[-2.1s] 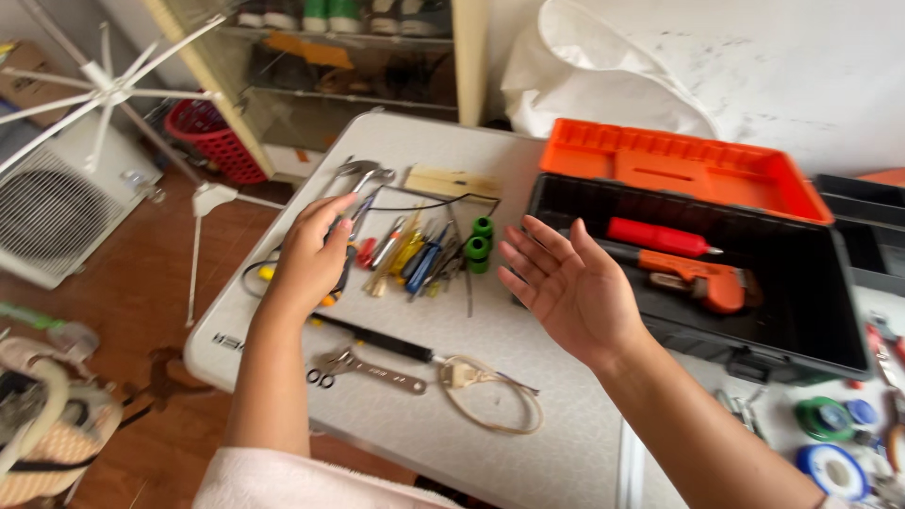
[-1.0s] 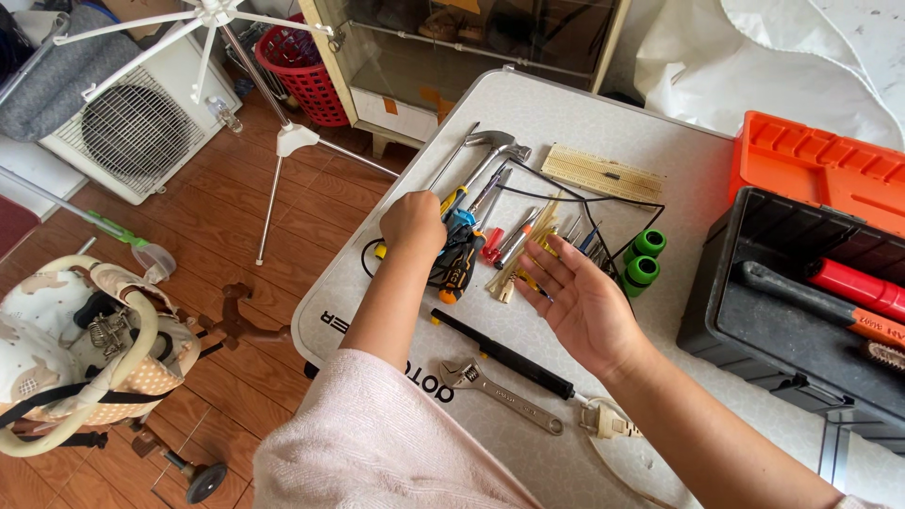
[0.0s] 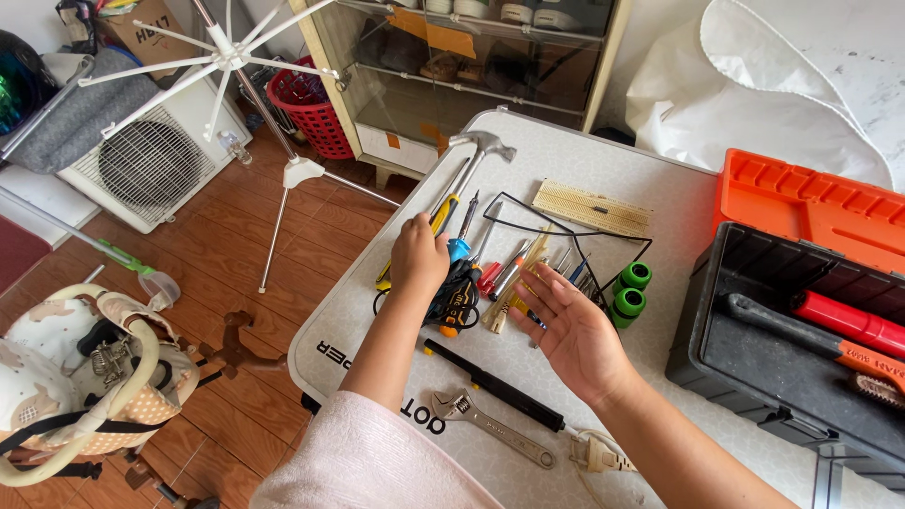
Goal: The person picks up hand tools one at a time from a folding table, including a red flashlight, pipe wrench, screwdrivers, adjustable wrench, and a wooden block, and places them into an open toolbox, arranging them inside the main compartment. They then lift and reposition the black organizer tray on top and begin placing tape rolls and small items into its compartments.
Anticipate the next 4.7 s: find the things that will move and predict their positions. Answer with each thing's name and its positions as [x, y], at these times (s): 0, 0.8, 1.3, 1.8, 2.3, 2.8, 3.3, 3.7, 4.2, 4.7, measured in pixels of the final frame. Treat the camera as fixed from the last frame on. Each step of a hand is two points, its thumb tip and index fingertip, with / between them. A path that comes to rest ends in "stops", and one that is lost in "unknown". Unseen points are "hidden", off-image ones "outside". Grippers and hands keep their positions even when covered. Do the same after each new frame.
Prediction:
claw hammer with yellow and black handle: [450, 202] [574, 237] [823, 318] [854, 373] [862, 383] [853, 393] [838, 392] [831, 403] [823, 406] [819, 403]
orange pipe wrench: [846, 351] [846, 351] [846, 351] [846, 351] [846, 351] [846, 351] [846, 351] [846, 351] [846, 351] [827, 346]
left hand: [446, 233]/[428, 219] [529, 275]/[528, 253] [770, 340]/[780, 307] [811, 374]/[822, 345] [811, 386]/[829, 360] [787, 382]/[826, 374] [777, 377]/[828, 367] [782, 411]/[816, 386] [781, 408]/[810, 387] [704, 314]/[711, 309]
right hand: [561, 283]/[534, 264] [783, 244]/[706, 235] outside outside outside outside outside outside outside outside

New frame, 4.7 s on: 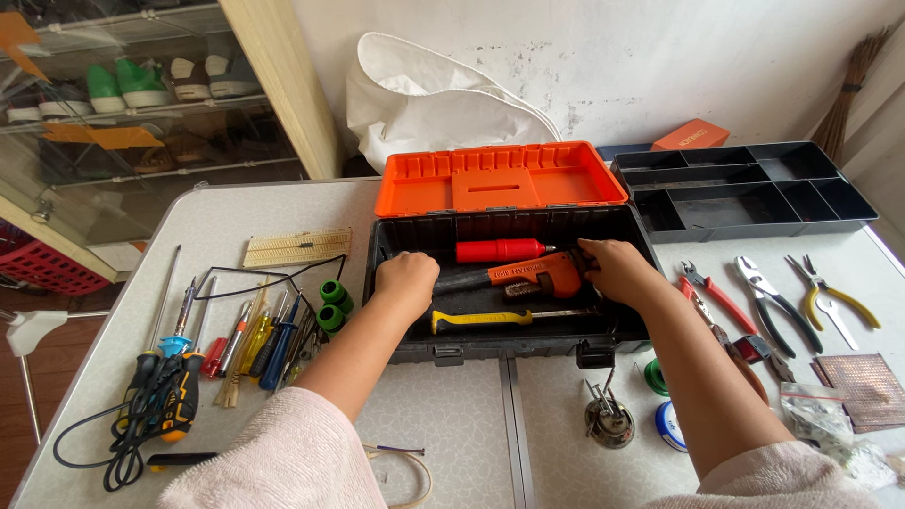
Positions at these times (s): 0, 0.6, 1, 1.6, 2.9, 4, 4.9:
blue soldering iron with black cord: [174, 345] [174, 345] [174, 345] [174, 345] [174, 345] [156, 328] [333, 262]
left hand: [418, 289]/[422, 282] [400, 273]/[408, 271] [442, 319]/[437, 297] [438, 302]/[438, 278] [99, 365]/[102, 355] [175, 352]/[153, 358] [301, 310]/[287, 297]
right hand: [589, 275]/[579, 240] [591, 274]/[569, 259] [605, 291]/[606, 263] [612, 237]/[609, 230] [261, 359]/[268, 322] [258, 388]/[255, 381] [339, 285]/[324, 266]

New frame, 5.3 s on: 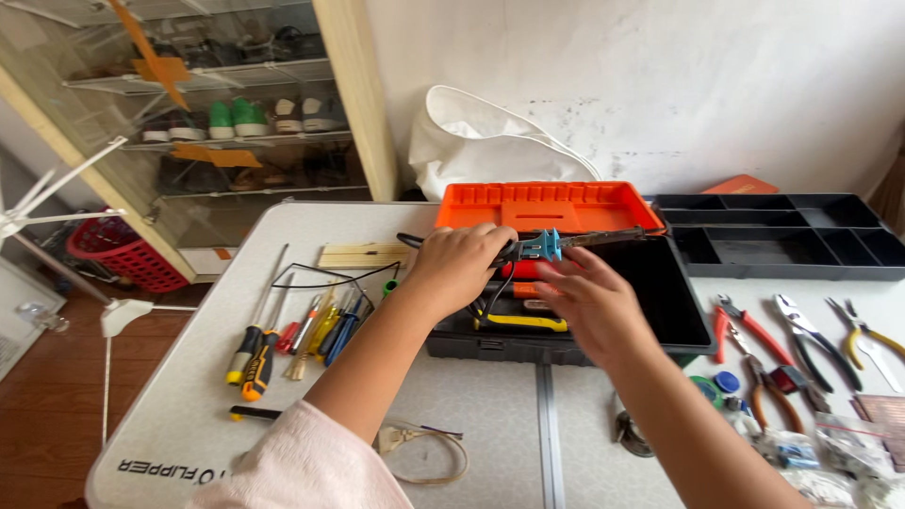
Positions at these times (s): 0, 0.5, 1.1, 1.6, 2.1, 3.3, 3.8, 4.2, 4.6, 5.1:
blue soldering iron with black cord: [540, 246] [555, 303] [555, 327] [556, 327] [552, 331] stops
left hand: [493, 267]/[506, 239] [520, 307]/[530, 291] [525, 329]/[537, 292] [487, 323]/[491, 319] [502, 323]/[513, 307] [507, 263]/[505, 270] [388, 263]/[404, 260] [297, 273]/[311, 274] [257, 304]/[264, 311] [256, 336]/[250, 338]
right hand: [567, 275]/[568, 252] [604, 309]/[596, 276] [599, 334]/[586, 326] [595, 332]/[588, 323] [625, 267]/[612, 260] [664, 243]/[616, 259] [585, 240]/[560, 249] [565, 236]/[554, 239] [460, 280]/[447, 282] [392, 338]/[387, 340]

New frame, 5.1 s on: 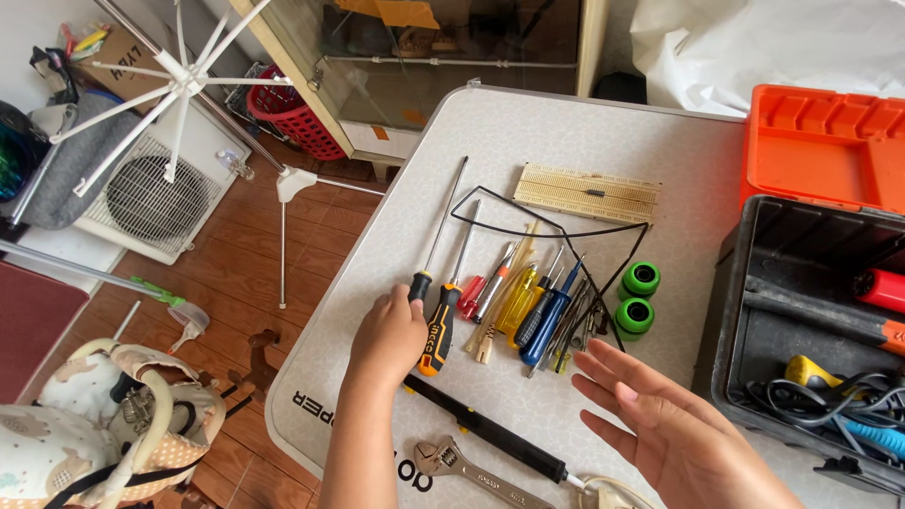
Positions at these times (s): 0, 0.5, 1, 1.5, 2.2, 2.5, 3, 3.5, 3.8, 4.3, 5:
long screwdriver with black, grey and yellow handle: [421, 279] [497, 277] outside outside outside outside [894, 305] stops
screwdriver with black and orange handle: [444, 307] [444, 307] [444, 307] [444, 307] [444, 307] [444, 307] [444, 307] [444, 307] [435, 310] [381, 332] [826, 408]
left hand: [416, 298]/[406, 293] [458, 297]/[461, 271] [867, 374]/[873, 336] outside [820, 290]/[832, 264] [830, 295]/[840, 252] [581, 280]/[590, 252] [417, 332]/[403, 313] [446, 351]/[420, 343] [374, 360]/[371, 377] [748, 456]/[755, 386]
right hand: [631, 377]/[598, 351] [710, 342]/[649, 304] outside outside outside outside outside [800, 389]/[704, 330] [687, 389]/[623, 348] [685, 387]/[627, 351] outside

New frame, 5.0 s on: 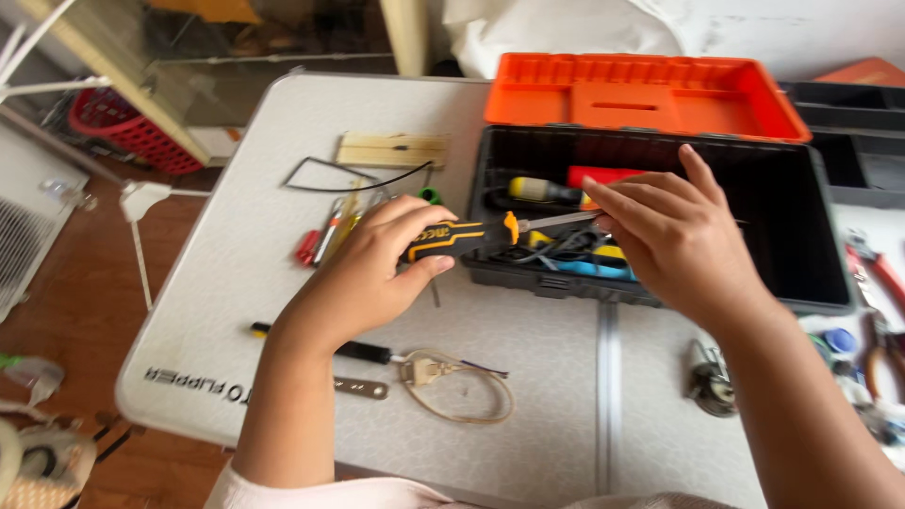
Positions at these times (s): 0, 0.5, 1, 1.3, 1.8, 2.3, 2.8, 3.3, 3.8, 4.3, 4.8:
screwdriver with black and orange handle: [488, 230] [614, 198] [585, 208] [580, 208] [577, 209] stops
cream rectangular breadboard: [392, 150] [392, 150] [392, 150] [392, 150] [392, 150] [392, 150] [392, 150] [392, 150] [392, 154] [381, 145] [526, 142]
left hand: [448, 266]/[446, 224] [576, 209]/[580, 173] [555, 220]/[553, 188] [544, 224]/[542, 196] [546, 211]/[542, 183] [526, 170]/[533, 138] [397, 193]/[406, 172] [360, 165]/[391, 132] [383, 181]/[389, 135] [385, 177]/[377, 127] [522, 185]/[515, 124]
right hand: [602, 221]/[584, 183] [738, 217]/[730, 203] [697, 220]/[691, 212] [705, 214]/[683, 199] [683, 230]/[672, 207] [703, 197]/[712, 164] [597, 210]/[600, 178] [440, 193]/[454, 161] [464, 207]/[470, 182] [490, 207]/[483, 186] [608, 173]/[594, 157]

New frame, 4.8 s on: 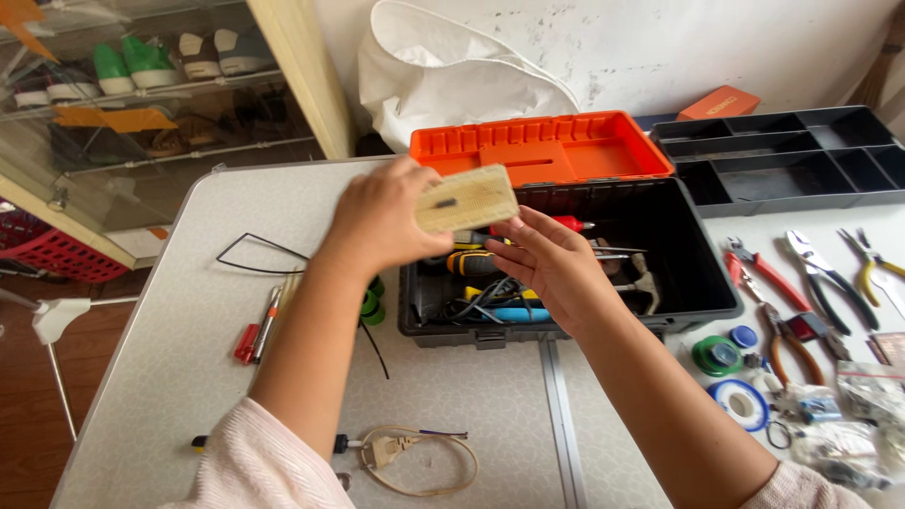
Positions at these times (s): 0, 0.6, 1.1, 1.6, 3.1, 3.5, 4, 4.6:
cream rectangular breadboard: [444, 204] [675, 207] [784, 172] [783, 168] [620, 279] [618, 281] [610, 281] [601, 226]
left hand: [448, 241]/[433, 187] [628, 217]/[612, 177] [725, 292]/[725, 275] [699, 266]/[696, 250] [554, 297]/[546, 283] [555, 299]/[551, 282] [549, 295]/[546, 269] [545, 241]/[540, 224]
right hand: [519, 223]/[508, 207] [744, 217]/[727, 211] [868, 176]/[847, 173] [860, 174]/[843, 170] [683, 275]/[689, 283] [705, 282]/[699, 280] [667, 285]/[682, 282] [671, 231]/[667, 228]

